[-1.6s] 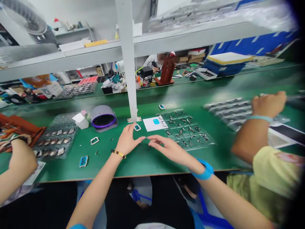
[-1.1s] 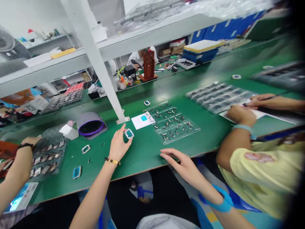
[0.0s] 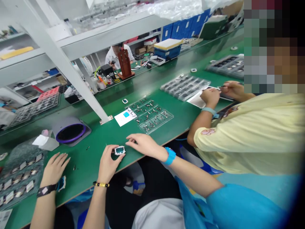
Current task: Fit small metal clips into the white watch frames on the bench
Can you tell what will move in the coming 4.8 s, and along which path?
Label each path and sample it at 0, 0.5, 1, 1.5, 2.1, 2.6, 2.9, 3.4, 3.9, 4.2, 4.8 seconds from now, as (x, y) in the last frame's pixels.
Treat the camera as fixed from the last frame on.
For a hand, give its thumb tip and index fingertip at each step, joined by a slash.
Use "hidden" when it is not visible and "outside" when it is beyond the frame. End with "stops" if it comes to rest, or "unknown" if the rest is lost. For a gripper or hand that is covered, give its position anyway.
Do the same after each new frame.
white watch frame with teal center: hidden (98, 114) (110, 109) (119, 105) (109, 130) (113, 131) stops
small dark metal clip: hidden hidden hidden hidden hidden hidden (136, 120) (132, 125) (110, 146) (111, 146) (112, 148)
left hand: (123, 153)/(120, 147) (122, 151)/(119, 145) (121, 150)/(120, 145) (123, 152)/(119, 146) (120, 151)/(119, 146) (120, 151)/(119, 147) (120, 151)/(119, 147) (117, 150)/(116, 145) (109, 149)/(110, 148) (105, 152)/(107, 153) (113, 150)/(113, 146)
right hand: (127, 143)/(127, 140) (113, 105)/(113, 103) (99, 110)/(102, 109) (119, 106)/(119, 104) (108, 133)/(107, 129) (133, 124)/(133, 122) (138, 121)/(138, 122) (133, 126)/(133, 126) (111, 146)/(109, 145) (110, 148)/(112, 148) (111, 147)/(114, 148)

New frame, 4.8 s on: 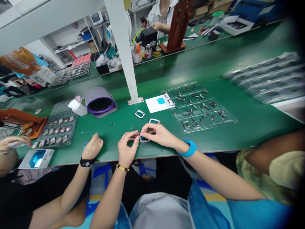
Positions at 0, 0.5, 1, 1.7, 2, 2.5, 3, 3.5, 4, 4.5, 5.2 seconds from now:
small dark metal clip: (140, 134) (155, 145) (155, 154) (155, 174) (155, 174) (145, 171) (140, 175) (130, 165) (130, 170) (124, 163) (122, 164)
left hand: (141, 137)/(140, 132) (145, 144)/(147, 142) (150, 152)/(154, 153) (158, 182)/(152, 171) (155, 177)/(152, 173) (146, 181)/(144, 172) (140, 186)/(136, 177) (125, 171)/(129, 165) (127, 175)/(130, 172) (119, 167)/(123, 165) (118, 168)/(121, 167)
right hand: (140, 134)/(142, 135) (163, 148)/(154, 150) (162, 155)/(159, 156) (158, 173)/(157, 174) (156, 175)/(156, 175) (144, 171)/(146, 172) (136, 176)/(138, 175) (128, 170)/(129, 170) (128, 172)/(128, 172) (124, 166)/(123, 166) (122, 166)/(122, 166)

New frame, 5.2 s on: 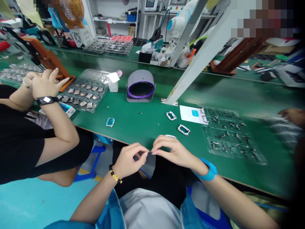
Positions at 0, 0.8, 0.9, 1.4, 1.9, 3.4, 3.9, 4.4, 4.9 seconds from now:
small dark metal clip: (150, 152) (124, 108) (123, 109) (125, 108) (125, 108) (125, 108) (125, 108) hidden hidden
small dark metal clip: hidden hidden hidden hidden (212, 115) (156, 131) (133, 116) (123, 114) hidden
left hand: (146, 154)/(149, 155) (129, 144)/(132, 145) (130, 142)/(133, 143) (160, 142)/(153, 144) (167, 142)/(156, 147) (153, 133)/(154, 134) (135, 127)/(136, 128) stops
right hand: (154, 155)/(153, 155) (127, 108)/(125, 103) (127, 108)/(124, 102) (208, 117)/(204, 115) (215, 120)/(211, 120) (160, 133)/(158, 130) (133, 116)/(132, 112) (126, 114)/(124, 111) (128, 111)/(124, 108)

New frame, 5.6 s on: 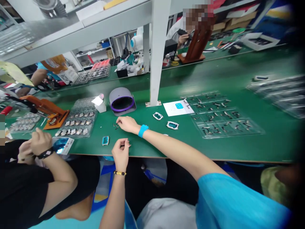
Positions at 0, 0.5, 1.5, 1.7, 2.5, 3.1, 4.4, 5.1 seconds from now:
white watch frame with teal center: (158, 116) (157, 117) (117, 138) stops
small dark metal clip: hidden hidden hidden hidden (197, 111) (164, 133) (154, 145) (157, 146)
left hand: (127, 140)/(127, 140) (128, 142)/(128, 142) (144, 144)/(140, 141) (146, 134)/(144, 137) (147, 137)/(144, 137) (151, 140)/(149, 139) (154, 147)/(153, 147) (154, 147)/(155, 147)
right hand: (119, 123)/(116, 124) (158, 120)/(159, 117) (196, 110)/(193, 107) (205, 111)/(198, 107) (204, 112)/(196, 111) (167, 135)/(164, 132) (157, 147)/(154, 146) (162, 152)/(157, 151)

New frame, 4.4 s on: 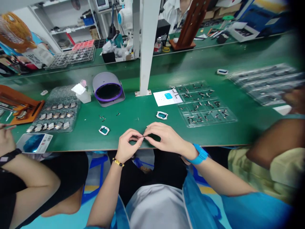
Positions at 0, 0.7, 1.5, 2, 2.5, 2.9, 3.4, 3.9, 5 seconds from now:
small dark metal clip: (143, 136) (146, 137) (106, 111) hidden hidden hidden hidden hidden hidden
small dark metal clip: hidden hidden hidden hidden hidden hidden (184, 100) (183, 99) (135, 131)
left hand: (143, 138)/(143, 138) (143, 138)/(144, 138) (135, 135)/(138, 136) (136, 136)/(135, 137) (137, 134)/(132, 134) (135, 132)/(135, 132) stops
right hand: (146, 138)/(144, 137) (151, 142)/(146, 143) (107, 114)/(108, 114) (138, 113)/(135, 109) (182, 107)/(183, 107) (182, 107)/(183, 108) (188, 102)/(186, 100) (187, 102)/(184, 99) (137, 132)/(136, 132)

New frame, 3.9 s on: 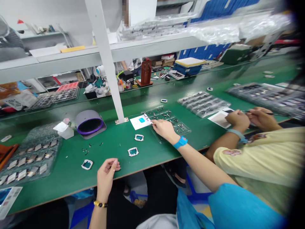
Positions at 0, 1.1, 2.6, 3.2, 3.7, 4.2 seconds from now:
small dark metal clip: (152, 123) (116, 158) (122, 163) (121, 165) (123, 165) (123, 162)
left hand: (117, 161)/(117, 160) (117, 160)/(116, 158) (121, 166)/(122, 168) (123, 166)/(124, 170) (123, 167)/(123, 171) (118, 164)/(119, 168)
right hand: (155, 125)/(152, 122) (117, 159)/(117, 158) (124, 163)/(124, 164) (124, 166)/(124, 164) (125, 166)/(125, 165) (129, 160)/(125, 161)

